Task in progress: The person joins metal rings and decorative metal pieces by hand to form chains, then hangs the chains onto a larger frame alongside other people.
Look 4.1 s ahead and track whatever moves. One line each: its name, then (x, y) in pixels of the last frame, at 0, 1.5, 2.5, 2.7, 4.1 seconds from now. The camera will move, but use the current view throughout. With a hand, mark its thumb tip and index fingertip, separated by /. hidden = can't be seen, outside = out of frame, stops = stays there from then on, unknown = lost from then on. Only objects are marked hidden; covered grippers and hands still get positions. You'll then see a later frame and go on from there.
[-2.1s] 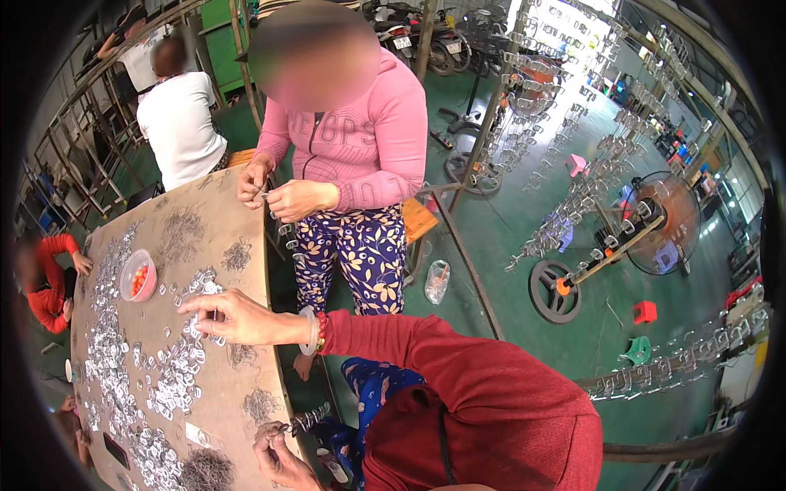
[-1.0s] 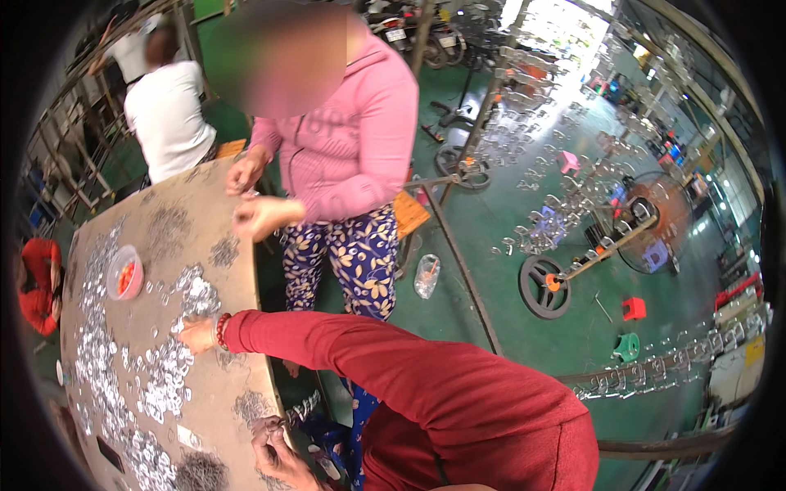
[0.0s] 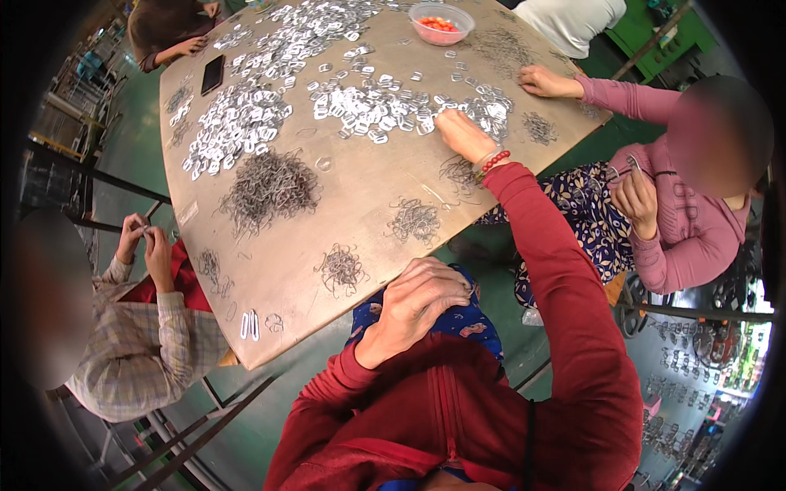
long chain of silver metal buckles: hidden (421, 275) (448, 255) (445, 262) (414, 284)
left hand: (462, 300)/(462, 294) (292, 213)/(290, 209) (445, 261)/(446, 255) (437, 263)/(438, 261) (300, 233)/(296, 222)
right hand: (443, 129)/(443, 128) (456, 266)/(457, 257) (453, 266)/(453, 255) (488, 207)/(482, 206) (459, 273)/(458, 259)

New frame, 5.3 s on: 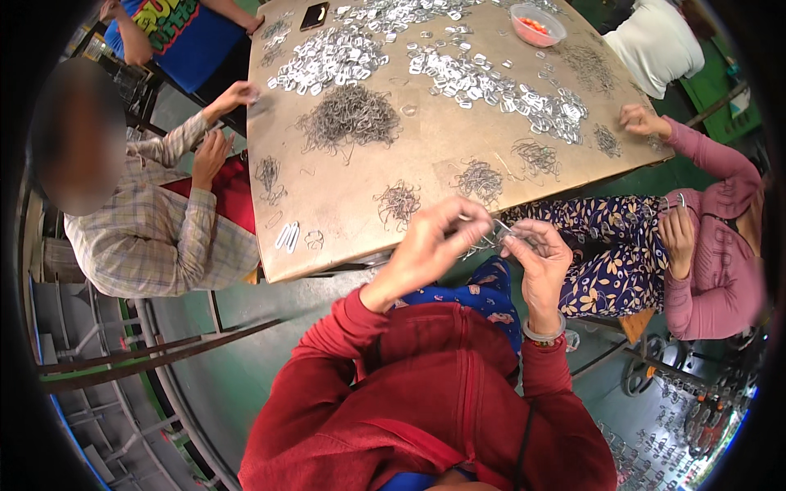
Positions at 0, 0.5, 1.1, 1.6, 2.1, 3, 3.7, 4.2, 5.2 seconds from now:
long chain of silver metal buckles: (486, 241) (508, 220) hidden hidden (508, 206) (470, 239) (469, 243) (502, 224) (490, 237)
left hand: (481, 228)/(482, 222) (493, 235)/(495, 228) (493, 240)/(495, 235) (486, 232)/(488, 226) (494, 221)/(492, 211) (333, 156)/(331, 154) (388, 167)/(390, 163) (495, 239)/(493, 228) (485, 241)/(489, 232)
right hand: (510, 238)/(517, 224) (520, 227)/(519, 215) (474, 101)/(467, 96) (517, 159)/(511, 151) (514, 211)/(514, 191) (508, 230)/(509, 218) (502, 244)/(509, 232) (505, 232)/(511, 227) (456, 116)/(461, 103)

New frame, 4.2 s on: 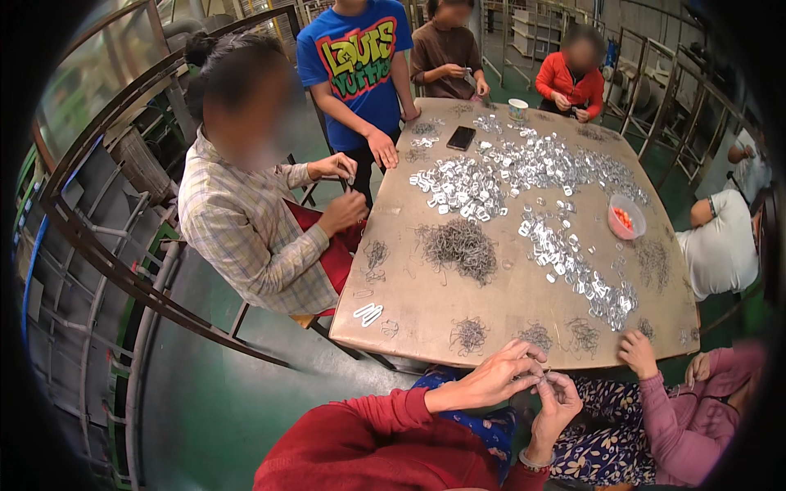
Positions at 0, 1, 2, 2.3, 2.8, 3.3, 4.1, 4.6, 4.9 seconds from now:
long chain of silver metal buckles: (543, 373) (530, 380) (549, 361) (559, 376) (513, 382) (507, 386) (534, 379) (546, 367) (535, 368)
left hand: (534, 381)/(536, 374) (525, 381)/(531, 376) (538, 377)/(540, 371) (549, 379)/(549, 373) (458, 311)/(464, 303) (413, 264)/(415, 257) (554, 366)/(558, 359) (554, 340)/(557, 340) (533, 357)/(538, 356)
right hand: (542, 380)/(547, 377) (536, 279)/(543, 270) (555, 358)/(573, 346) (568, 370)/(576, 365) (553, 388)/(561, 387) (549, 392)/(557, 390) (561, 369)/(566, 359) (614, 344)/(623, 327) (596, 304)/(599, 292)

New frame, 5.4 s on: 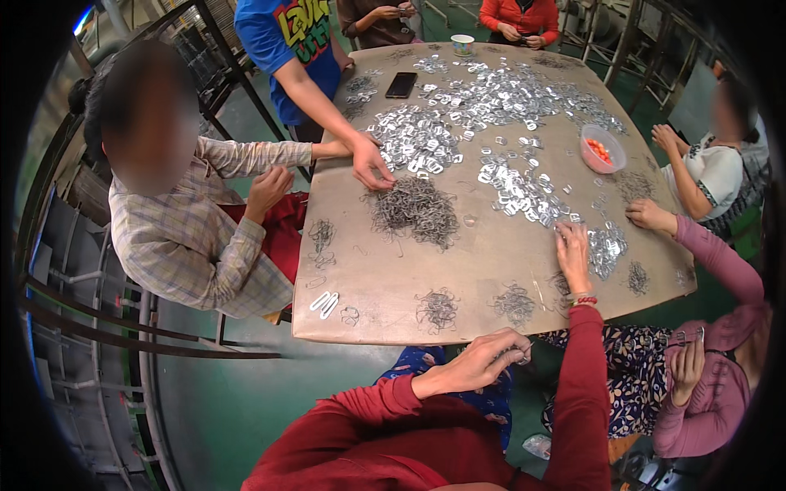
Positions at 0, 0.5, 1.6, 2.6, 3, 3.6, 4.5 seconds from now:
long chain of silver metal buckles: hidden hidden (494, 357) (492, 370) (565, 363) outside hidden
left hand: (519, 355)/(524, 352) (518, 359)/(524, 356) (392, 243)/(394, 238) (558, 336)/(563, 324) (628, 328)/(638, 321) (544, 340)/(546, 340) (533, 326)/(537, 330)
right hand: (562, 238)/(560, 226) (558, 264)/(557, 249) (531, 359)/(537, 351) (561, 344)/(567, 329) (622, 334)/(633, 320) unknown

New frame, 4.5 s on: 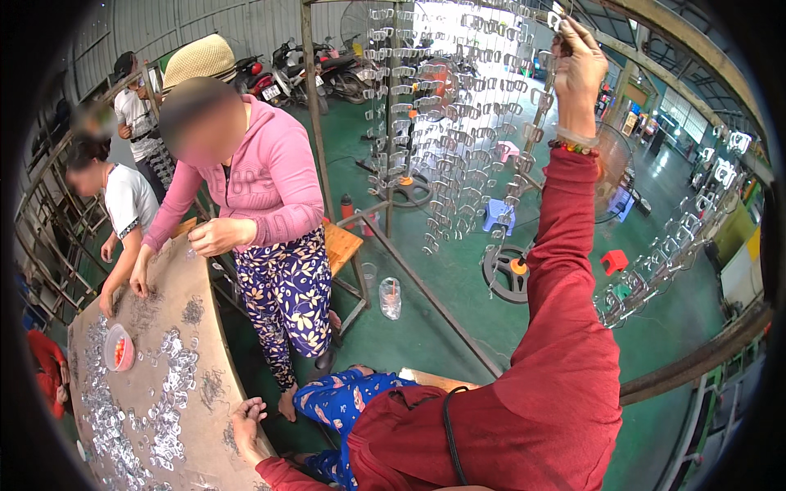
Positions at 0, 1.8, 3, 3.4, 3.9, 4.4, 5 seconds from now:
short chain of silver metal buckles: hidden hidden (233, 467) (239, 472) (251, 468) (237, 466) (234, 457)
left hand: (258, 405)/(260, 399) outside (236, 475)/(234, 472) (239, 476)/(237, 475) (248, 472)/(247, 471) (239, 469)/(236, 468) (256, 467)/(251, 470)
right hand: (566, 26)/(567, 19) (197, 166)/(198, 162) (237, 462)/(229, 460) (245, 469)/(230, 469) (174, 416)/(169, 407) (213, 452)/(207, 450) (232, 447)/(225, 442)

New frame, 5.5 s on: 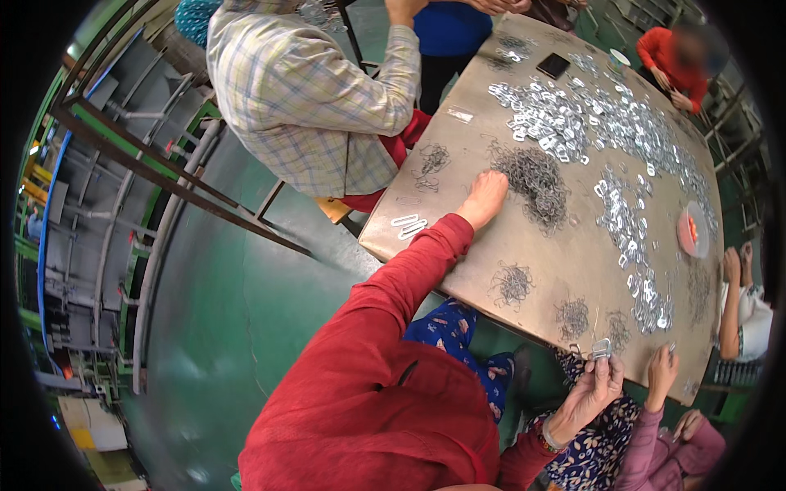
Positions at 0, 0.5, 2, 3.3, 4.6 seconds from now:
short chain of silver metal buckles: (596, 351) (582, 374) (566, 386) (576, 380) (573, 360)
left hand: (503, 188)/(496, 190) (510, 151)/(499, 144) (559, 237)/(562, 232) (573, 375)/(578, 373) (565, 364)/(569, 362)
right hand: (602, 360)/(610, 352) (588, 387)/(597, 379) (568, 394)/(576, 390) (608, 393)/(632, 388) (586, 359)/(592, 350)

